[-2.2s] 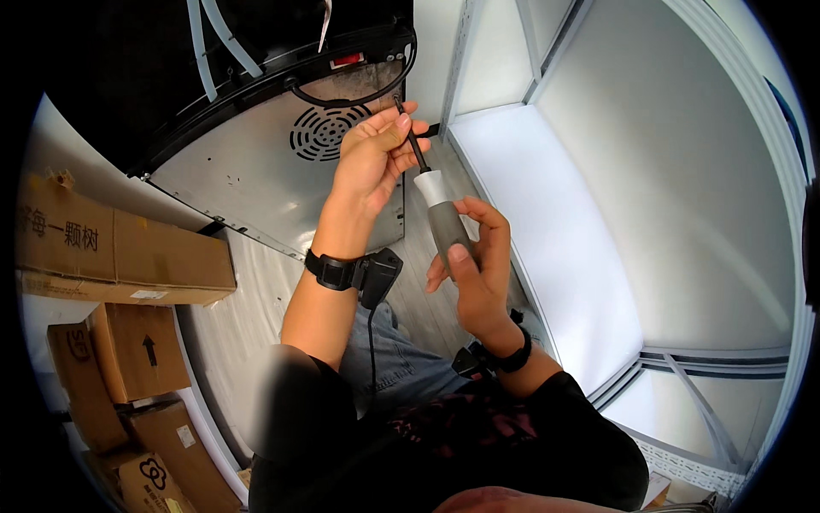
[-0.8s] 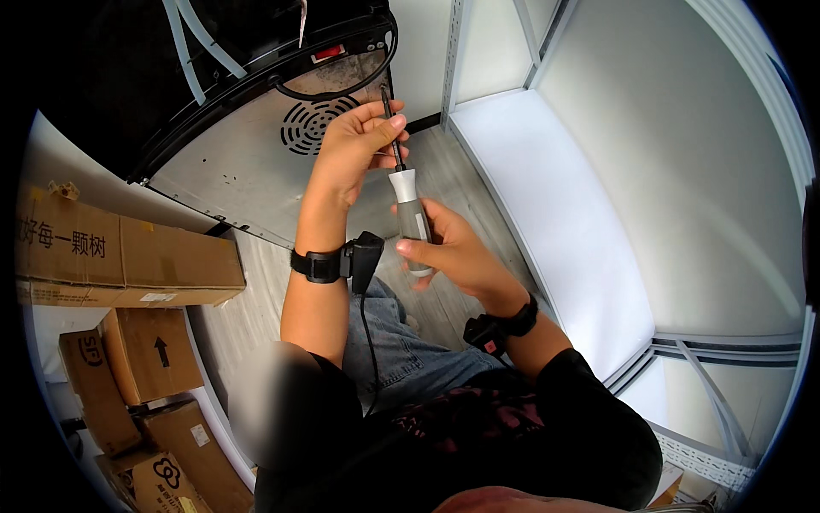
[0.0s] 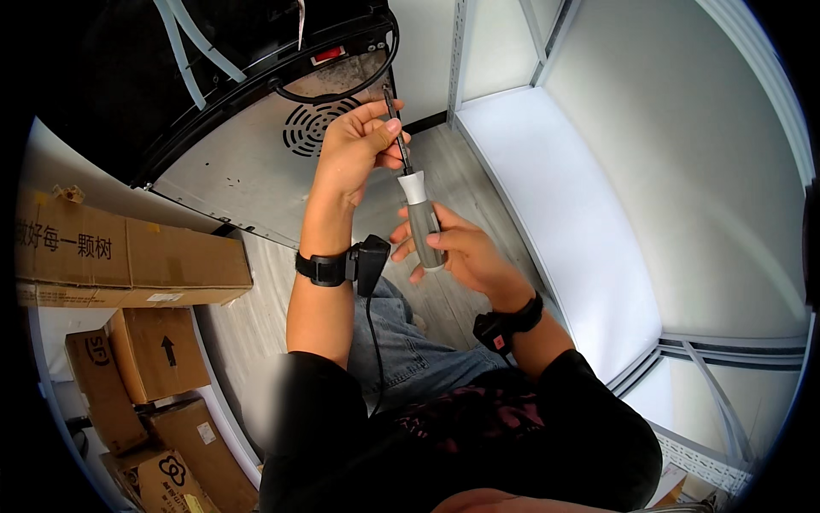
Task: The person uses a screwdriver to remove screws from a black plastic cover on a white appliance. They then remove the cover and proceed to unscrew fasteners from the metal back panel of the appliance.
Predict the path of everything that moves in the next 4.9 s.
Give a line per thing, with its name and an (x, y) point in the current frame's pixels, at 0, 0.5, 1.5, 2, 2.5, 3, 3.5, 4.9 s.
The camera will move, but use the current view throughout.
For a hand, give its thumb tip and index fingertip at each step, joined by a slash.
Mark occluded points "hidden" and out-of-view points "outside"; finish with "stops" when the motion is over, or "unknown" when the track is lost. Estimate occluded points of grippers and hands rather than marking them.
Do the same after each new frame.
gray and white screwdriver: (414, 187) (406, 189) (402, 192) (406, 197) (409, 197) (474, 202) (542, 204) (567, 304)
small metal screw: (386, 87) (383, 87) (375, 88) (371, 91) (370, 91) hidden hidden (596, 236)
left hand: (398, 119)/(401, 108) (396, 119)/(399, 107) (377, 112)/(393, 100) (363, 94)/(391, 101) (367, 93)/(386, 101) (434, 135)/(440, 156) (517, 203)/(512, 218) (587, 232)/(587, 231)
right hand: (422, 238)/(404, 212) (416, 250)/(403, 210) (406, 259)/(403, 209) (418, 259)/(409, 215) (424, 255)/(413, 214) (482, 253)/(464, 214) (526, 209)/(521, 208) (556, 300)/(559, 297)

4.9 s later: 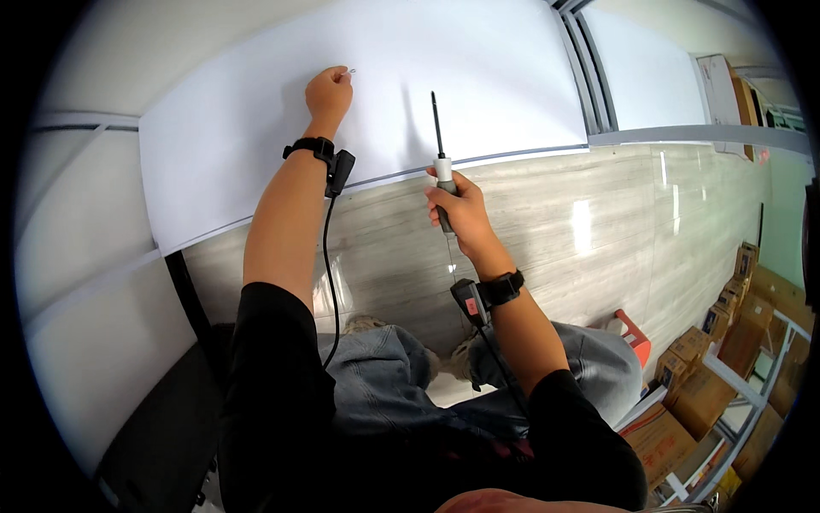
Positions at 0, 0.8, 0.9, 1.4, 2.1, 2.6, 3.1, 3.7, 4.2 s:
gray and white screwdriver: (443, 168) (240, 398) (255, 449) (259, 475) (256, 483) (261, 485) (265, 481) (265, 475) (265, 473)
small metal screw: (352, 71) (357, 100) stops
left hand: (346, 76)/(346, 74) (187, 428)/(179, 409) (200, 455)/(192, 433) (189, 478)/(180, 453) (193, 478)/(189, 461) (193, 474)/(184, 458) (194, 473)/(188, 458) stops
right hand: (429, 190)/(427, 174) (287, 420)/(254, 390) (299, 461)/(267, 437) (294, 493)/(258, 468) (297, 512)/(261, 477) (310, 512)/(270, 478) (324, 508)/(284, 476) (315, 494)/(283, 461) (309, 481)/(294, 464)

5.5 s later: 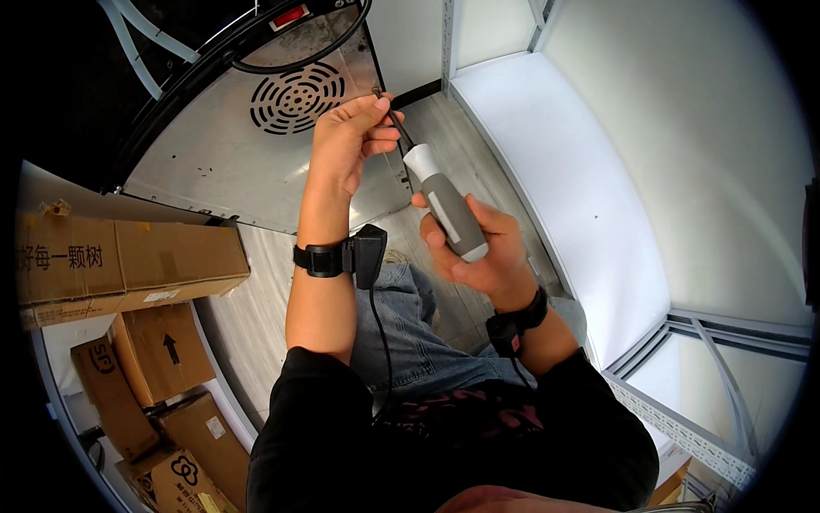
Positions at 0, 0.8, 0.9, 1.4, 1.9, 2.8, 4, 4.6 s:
gray and white screwdriver: (422, 165) (406, 179) (403, 183) (400, 184) (398, 185) (400, 186) (410, 195) (544, 227)
left hand: (380, 100)/(390, 97) (386, 103)/(389, 100) (385, 104)/(389, 100) (384, 102)/(388, 100) (385, 100)/(389, 99) (384, 103)/(388, 101) (374, 100)/(394, 108) (552, 151)/(555, 156)
right hand: (473, 192)/(420, 197) (425, 225)/(403, 203) (411, 230)/(409, 198) (410, 236)/(397, 205) (413, 242)/(397, 207) (404, 247)/(396, 214) (428, 242)/(415, 220) (543, 242)/(534, 237)

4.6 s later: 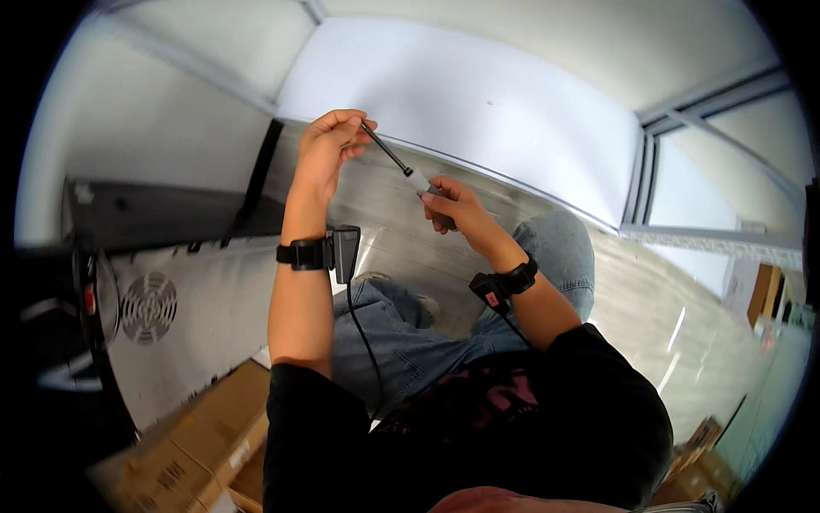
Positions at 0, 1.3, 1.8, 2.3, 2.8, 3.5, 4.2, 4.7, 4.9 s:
gray and white screwdriver: (418, 181) (504, 204) (363, 212) (291, 278) (284, 273) stops
left hand: (357, 113)/(366, 113) (468, 119)/(465, 115) (306, 176)/(322, 163) (227, 249)/(234, 234) (226, 244)/(233, 232) (232, 237)/(235, 232) stops
right hand: (429, 194)/(424, 192) (505, 215)/(499, 220) (391, 227)/(376, 225) (318, 290)/(302, 279) (309, 281)/(296, 279) (304, 295)/(296, 265) (306, 299)/(299, 270) (308, 307)/(302, 280) (304, 292)/(298, 284)

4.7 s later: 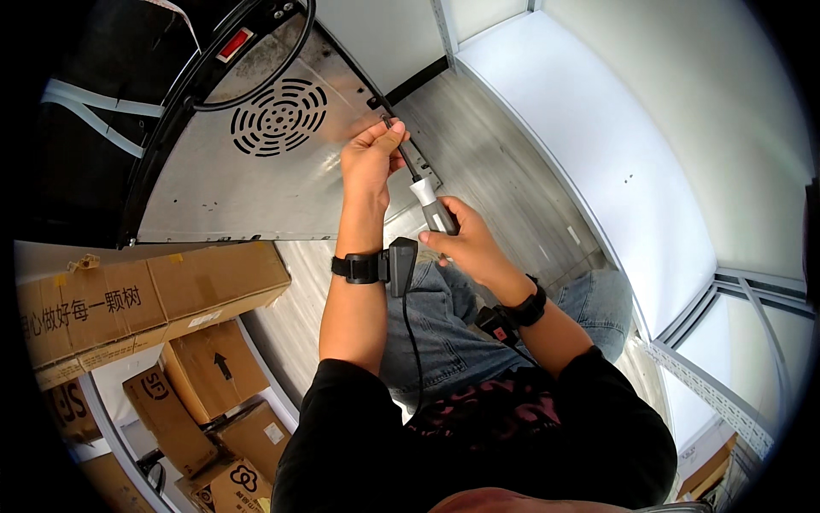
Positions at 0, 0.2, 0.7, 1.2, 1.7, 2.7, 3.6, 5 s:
gray and white screwdriver: (423, 191) (423, 191) (426, 191) (428, 191) (431, 193) (566, 213) (591, 261) (433, 202)
small metal screw: (386, 118) (384, 118) (384, 118) (384, 117) (386, 120) hidden (623, 182) (621, 186)
left hand: (395, 127)/(399, 125) (395, 126)/(399, 123) (392, 125)/(398, 122) (394, 124)/(399, 122) (389, 127)/(398, 122) (560, 129)/(561, 131) (608, 179)/(608, 176) (401, 151)/(402, 147)
right hand: (424, 234)/(426, 207) (439, 220)/(425, 208) (441, 217)/(428, 206) (436, 226)/(431, 206) (450, 223)/(438, 204) (572, 241)/(559, 226) (585, 279)/(581, 268) (454, 226)/(440, 220)

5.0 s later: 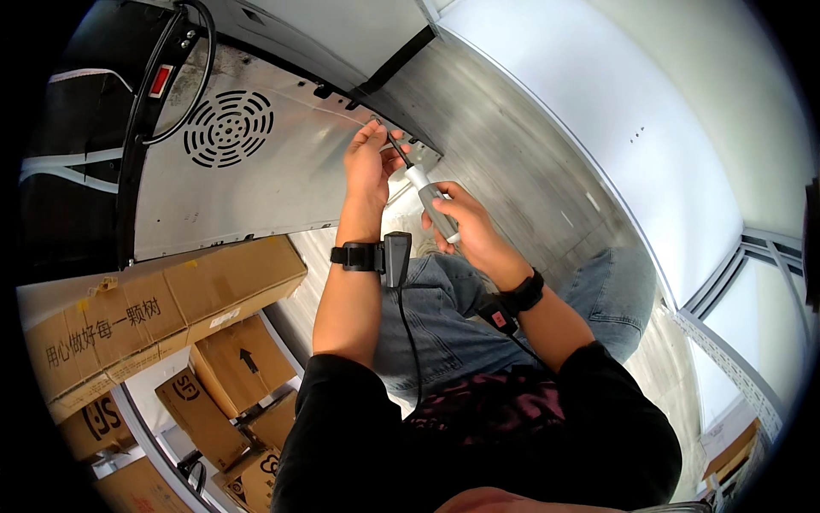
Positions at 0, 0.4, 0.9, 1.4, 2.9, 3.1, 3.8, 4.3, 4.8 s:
gray and white screwdriver: (418, 177) (414, 173) (416, 173) (420, 172) (419, 175) (421, 173) (423, 173) (424, 170) (435, 174)
right hand: (440, 200)/(428, 195) (436, 194)/(425, 192) (439, 193)/(426, 192) (428, 203)/(437, 182) (432, 200)/(429, 191) (429, 203)/(434, 183) (436, 197)/(434, 184) (440, 191)/(435, 181) (456, 192)/(447, 183)

